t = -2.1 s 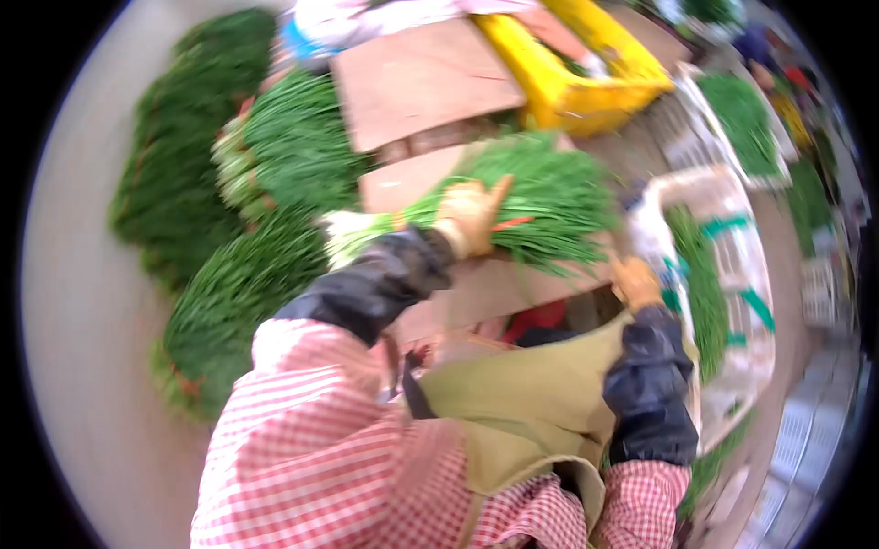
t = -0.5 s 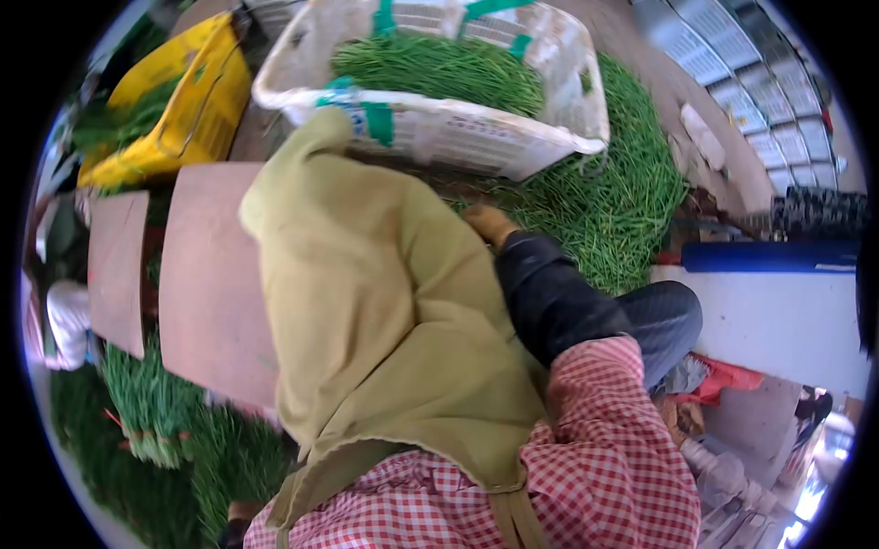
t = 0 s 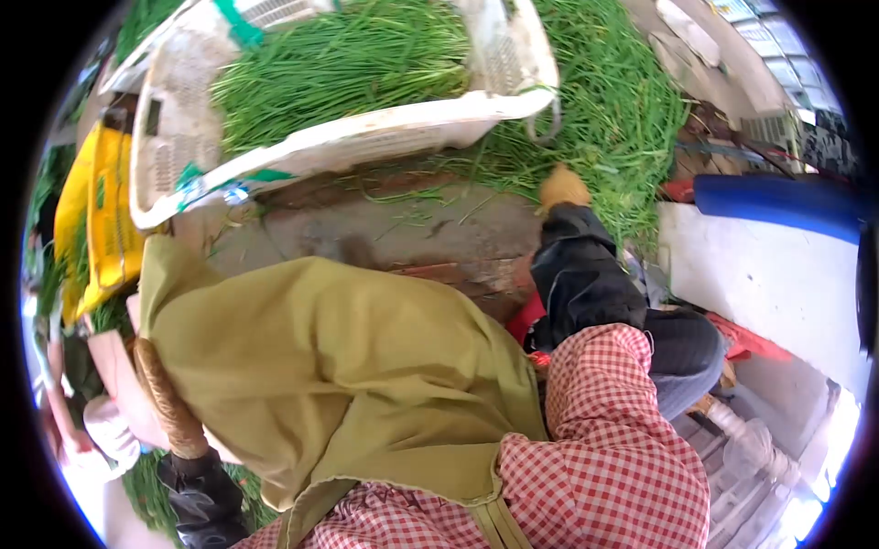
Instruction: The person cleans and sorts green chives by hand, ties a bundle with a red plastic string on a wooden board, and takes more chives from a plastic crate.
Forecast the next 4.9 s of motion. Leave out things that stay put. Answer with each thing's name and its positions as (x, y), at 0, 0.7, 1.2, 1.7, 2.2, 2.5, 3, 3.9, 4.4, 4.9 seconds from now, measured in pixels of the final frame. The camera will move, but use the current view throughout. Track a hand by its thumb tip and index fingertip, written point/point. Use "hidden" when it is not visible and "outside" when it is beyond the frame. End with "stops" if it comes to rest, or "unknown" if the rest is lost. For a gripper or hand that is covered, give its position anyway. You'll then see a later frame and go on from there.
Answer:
bunch of red plastic strings: hidden (631, 353) (631, 353) (631, 353) (600, 363) (631, 340) (633, 337) (626, 331) stops
left hand: (143, 355)/(147, 331) (134, 310)/(136, 288) (144, 318)/(133, 299) (136, 303)/(130, 284) (127, 320)/(123, 299) (129, 327)/(125, 306) (129, 318)/(125, 295) (126, 322)/(124, 297) unknown
right hand: (550, 177)/(556, 173) (692, 167)/(697, 162) (507, 268)/(509, 262) (664, 225)/(663, 223) (587, 343)/(607, 339) (641, 316)/(653, 314) (624, 318)/(624, 315) (535, 347)/(537, 349) (537, 359)/(543, 353) (566, 359)/(572, 358)

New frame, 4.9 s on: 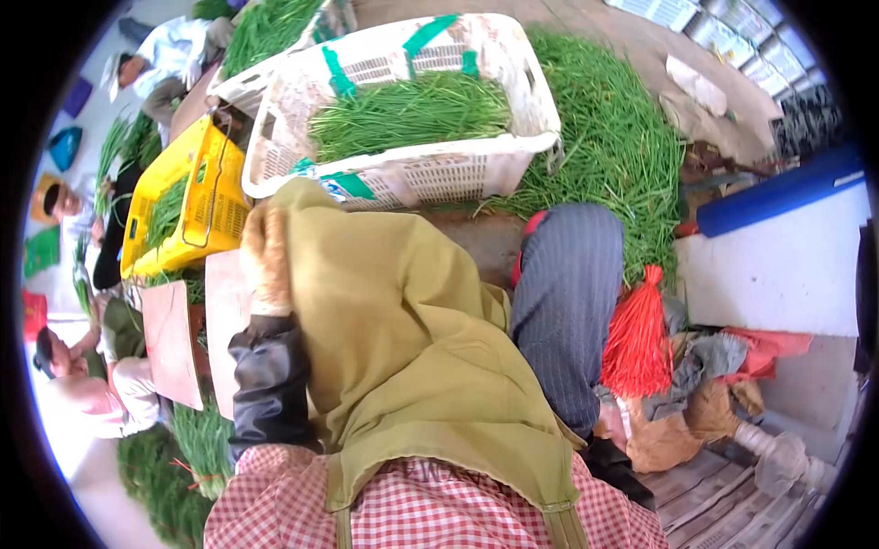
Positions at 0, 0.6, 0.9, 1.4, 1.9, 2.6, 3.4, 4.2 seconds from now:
single red plastic string: hidden (298, 234) (287, 396) (256, 298) hidden hidden hidden hidden
white plastic crate with green tape: (405, 121) (405, 121) (405, 121) (400, 120) (428, 142) (429, 124) (429, 114) (424, 112)
left hand: (278, 212)/(272, 205) (258, 331)/(299, 296) (211, 338)/(228, 331) (231, 161)/(223, 153) (453, 107)/(447, 87) (370, 114)/(366, 118) (486, 78)/(484, 75) (443, 135)/(448, 128)
right hand: (590, 387)/(596, 388) (273, 271)/(208, 254) (402, 172)/(370, 132) (518, 104)/(521, 104) (520, 115)/(516, 112) stops

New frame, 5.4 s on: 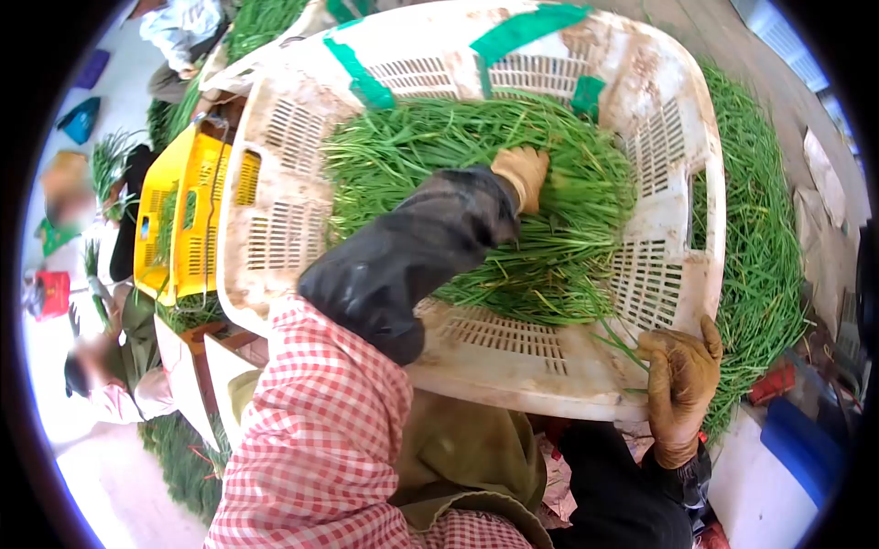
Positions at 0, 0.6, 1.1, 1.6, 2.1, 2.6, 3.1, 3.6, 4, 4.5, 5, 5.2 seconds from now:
white plastic crate with green tape: (474, 217) (421, 256) (421, 256) (421, 256) (421, 256) (463, 203) (470, 203) (475, 208) (479, 211) (472, 213) (481, 216) (481, 216)
left hand: (532, 202)/(538, 157) (162, 391)/(176, 323) unknown

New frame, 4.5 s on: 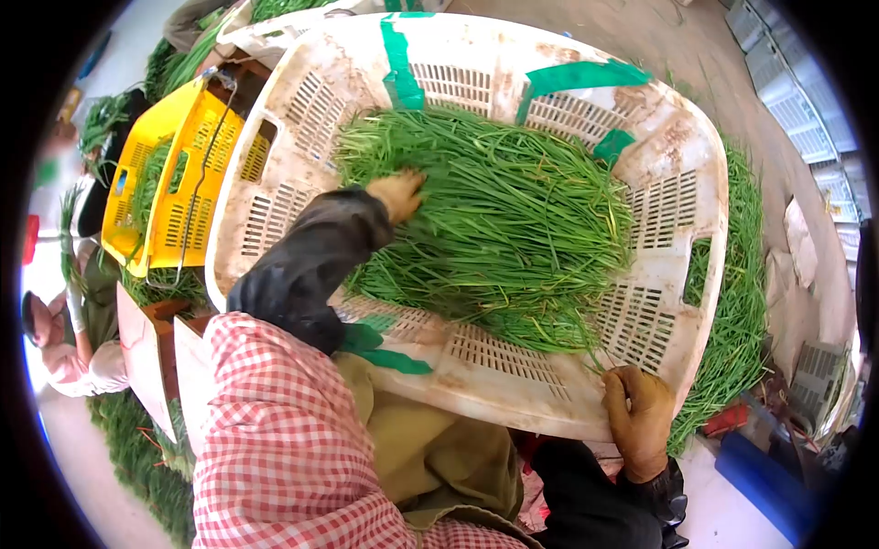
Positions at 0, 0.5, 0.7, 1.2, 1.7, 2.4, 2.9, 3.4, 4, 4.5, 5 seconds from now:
loose bunch of green chives: hidden hidden hidden hidden hidden (543, 169) (558, 142) (544, 127) (567, 159) (514, 156) (830, 449)
left hand: (423, 198)/(425, 172) (425, 212)/(419, 190) (439, 163)/(432, 142) (499, 206)/(508, 192) (478, 263)/(496, 236) (520, 177)/(521, 153) (518, 165)/(510, 150) (506, 168)/(502, 147) (553, 170)/(550, 111) (484, 181)/(488, 126) (239, 443)/(281, 423)
right hand: (610, 379)/(615, 383) (543, 200)/(555, 191) (532, 200)/(555, 199) (568, 157)/(580, 166) (562, 255)/(586, 250) (559, 248)/(584, 239) (557, 242)/(580, 237) (632, 162)/(621, 159) (633, 117)/(569, 111) (517, 104)/(527, 94) unknown

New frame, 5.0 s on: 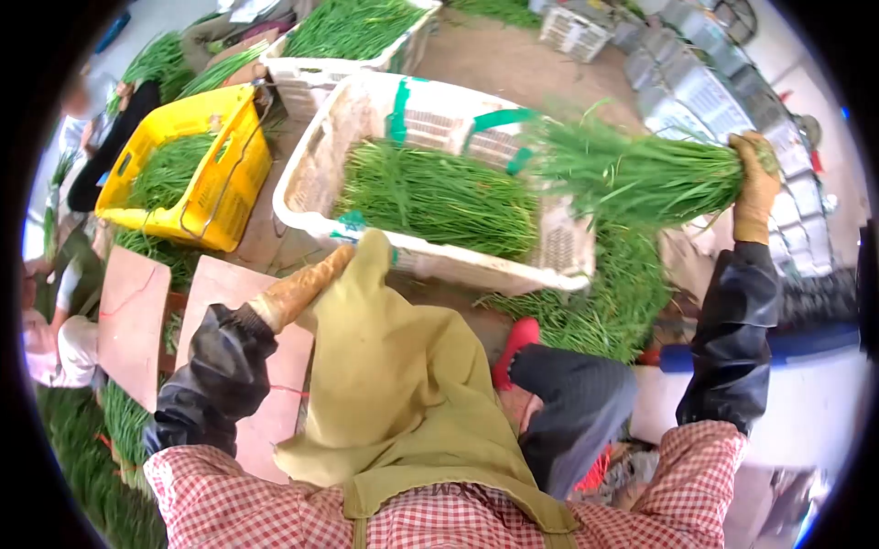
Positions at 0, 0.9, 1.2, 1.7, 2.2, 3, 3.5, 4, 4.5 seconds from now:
loose bunch of green chives: (646, 176) (643, 404) (550, 307) (508, 308) (512, 320) (527, 301) (664, 356) (595, 373) (555, 392)
left hand: (334, 253)/(355, 260) (575, 248)/(610, 298) (480, 270)/(518, 284) (509, 344)/(515, 343) (510, 350)/(516, 346) (520, 358)/(514, 345) (487, 313)/(484, 313) (536, 328)/(539, 354) (557, 372)/(565, 392)
right hand: (738, 138)/(742, 133) (745, 324)/(733, 298) (608, 175)/(589, 171) (520, 172)/(524, 175) (564, 325)/(540, 312) (548, 357)/(537, 365) (745, 371)/(745, 355) (634, 360)/(632, 362) (530, 404)/(533, 400)

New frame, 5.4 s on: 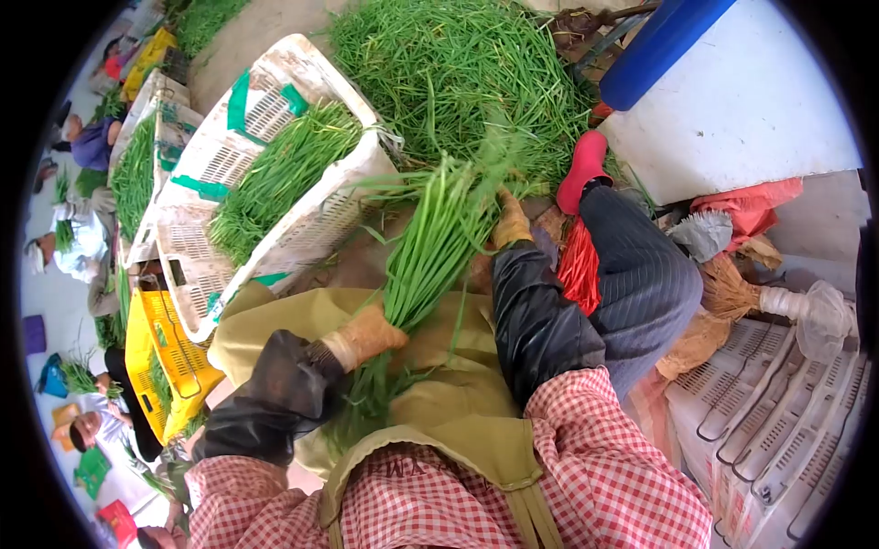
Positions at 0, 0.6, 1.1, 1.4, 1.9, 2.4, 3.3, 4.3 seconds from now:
loose bunch of green chives: (423, 261) (373, 259) (302, 277) (286, 326) (259, 327) (260, 320) (255, 348) (264, 369)
left hand: (407, 337)/(408, 314) (299, 300)/(314, 225) (263, 311)/(288, 250) (223, 392)/(216, 341) (254, 395)/(247, 369) (265, 419)/(259, 395) (246, 437)/(261, 430) (257, 440)/(254, 410)
right hand: (516, 175)/(492, 183) (507, 208)/(498, 215) (410, 209)/(382, 208) (428, 186)/(410, 181) (301, 290)/(310, 320) (367, 182)/(350, 209) (588, 118)/(580, 149) (432, 134)/(441, 131)

